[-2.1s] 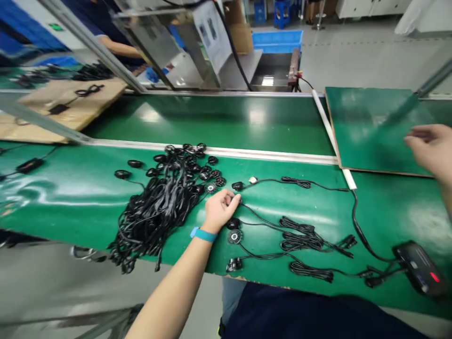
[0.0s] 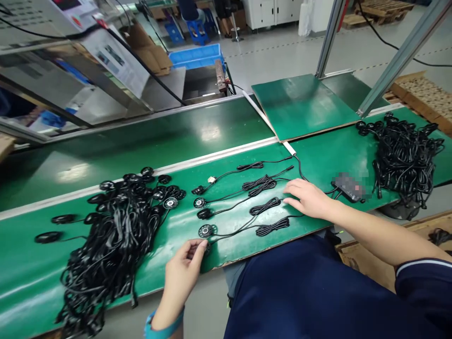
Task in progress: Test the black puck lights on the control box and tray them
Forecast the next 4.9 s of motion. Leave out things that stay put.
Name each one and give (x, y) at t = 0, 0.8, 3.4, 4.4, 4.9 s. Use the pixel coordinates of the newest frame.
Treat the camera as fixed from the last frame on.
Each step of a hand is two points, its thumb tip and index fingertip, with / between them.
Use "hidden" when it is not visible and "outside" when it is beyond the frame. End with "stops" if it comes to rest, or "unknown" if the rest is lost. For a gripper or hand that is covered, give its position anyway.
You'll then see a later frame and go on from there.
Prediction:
black puck light with cable: (203, 248) (205, 254) (212, 247) (210, 239) (211, 238)
small beige disc: (212, 180) (212, 180) (187, 198) (211, 239) (211, 237)
left hand: (206, 243)/(203, 245) (307, 206)/(305, 208) (190, 201)/(194, 201) (210, 245)/(211, 239) unknown
right hand: (285, 200)/(283, 195) (321, 201)/(321, 201) (325, 203)/(324, 199) (323, 201)/(322, 200) (348, 208)/(351, 198)

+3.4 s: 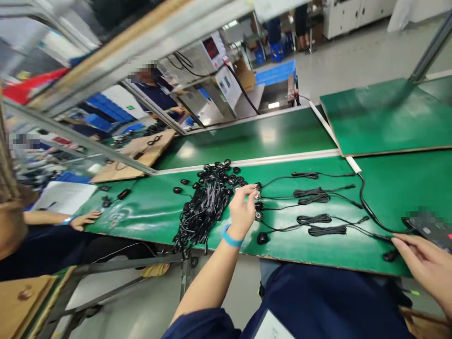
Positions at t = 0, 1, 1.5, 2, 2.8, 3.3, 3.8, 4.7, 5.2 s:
black puck light with cable: (263, 238) (261, 231) (262, 231) (262, 230) (258, 232) (260, 228) (260, 229) (263, 234) (263, 234)
small beige disc: (254, 191) (263, 231) (264, 229) (264, 228) (261, 228) (263, 226) (258, 227) (260, 215) (269, 217)
left hand: (254, 195)/(257, 195) (260, 236)/(261, 231) unknown
right hand: (398, 245)/(396, 239) (395, 241)/(392, 240) (441, 268)/(449, 255) (439, 269)/(449, 256) (435, 264)/(448, 253) (435, 263)/(448, 253) (435, 264)/(447, 254) (435, 263)/(450, 255) (391, 250)/(388, 243)

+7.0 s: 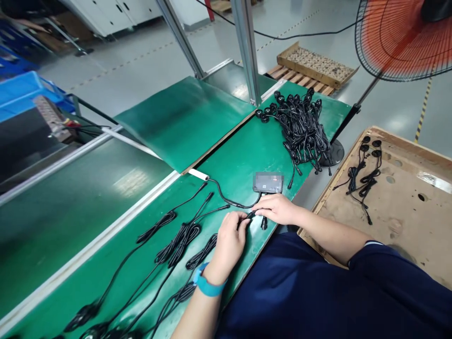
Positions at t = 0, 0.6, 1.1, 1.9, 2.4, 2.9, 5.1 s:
black puck light with cable: (120, 335) outside outside outside outside outside outside
left hand: (246, 219)/(247, 221) (250, 216)/(254, 219) (180, 287)/(167, 283) outside outside outside outside
right hand: (255, 213)/(251, 213) (259, 212)/(254, 214) (272, 203)/(269, 197) (281, 199)/(280, 188) stops

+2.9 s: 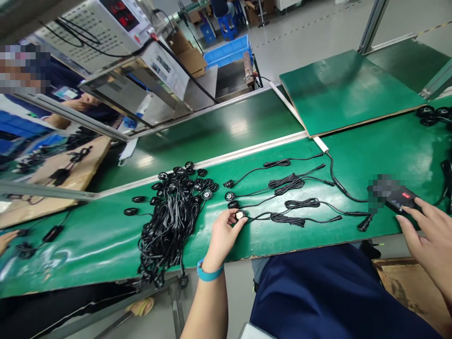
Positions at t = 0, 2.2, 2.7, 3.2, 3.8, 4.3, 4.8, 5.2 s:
small beige disc: (239, 215) (229, 205) (230, 205) (236, 208) stops
left hand: (245, 217)/(239, 212) (230, 206)/(232, 207) (230, 205)/(233, 208) (270, 203)/(271, 200) (349, 220)/(347, 223) (338, 222)/(336, 226) (341, 194)/(340, 198) (352, 203)/(352, 204)

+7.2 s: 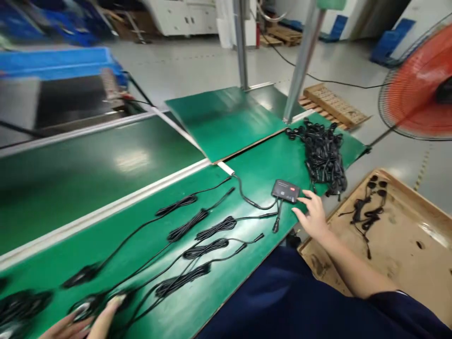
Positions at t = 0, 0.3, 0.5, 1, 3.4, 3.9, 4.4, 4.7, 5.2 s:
black puck light with cable: hidden hidden (131, 293) (127, 295) (115, 302) (115, 302) (116, 305) (113, 307) (107, 315)
small beige disc: hidden hidden (121, 295) (119, 297) (80, 297) (94, 290) (107, 285) stops

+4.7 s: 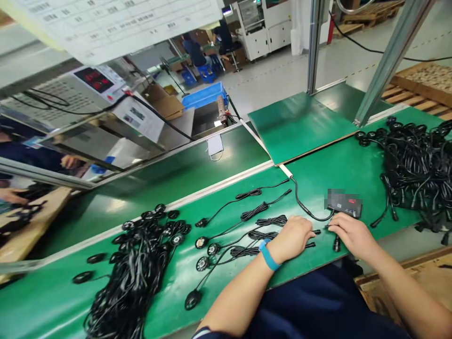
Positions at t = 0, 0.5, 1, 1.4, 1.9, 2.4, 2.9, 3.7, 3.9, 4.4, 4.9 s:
black puck light with cable: (201, 243) (205, 241) (223, 233) (228, 228) (226, 226) (222, 231) (220, 226) (223, 224) (224, 224) (221, 224) (223, 217)
small beige disc: (200, 243) (200, 243) (200, 243) (200, 243) (200, 243) (200, 243) (220, 224) (221, 223) (222, 223) (217, 224) (199, 217)
left hand: (316, 234)/(310, 236) (292, 201)/(291, 201) (311, 218)/(309, 219) (321, 222)/(321, 222) (323, 222)/(322, 228) (319, 230)/(317, 221) (226, 228)/(220, 227) (226, 227)/(222, 225) (226, 226)/(221, 225) (215, 224)/(219, 227) (198, 216)/(196, 221)
right hand: (332, 226)/(331, 230) (331, 222)/(327, 219) (333, 221)/(327, 219) (333, 224)/(326, 220) (333, 224)/(326, 222) (336, 227)/(331, 220) (358, 230)/(360, 218) (359, 227)/(362, 216) stops

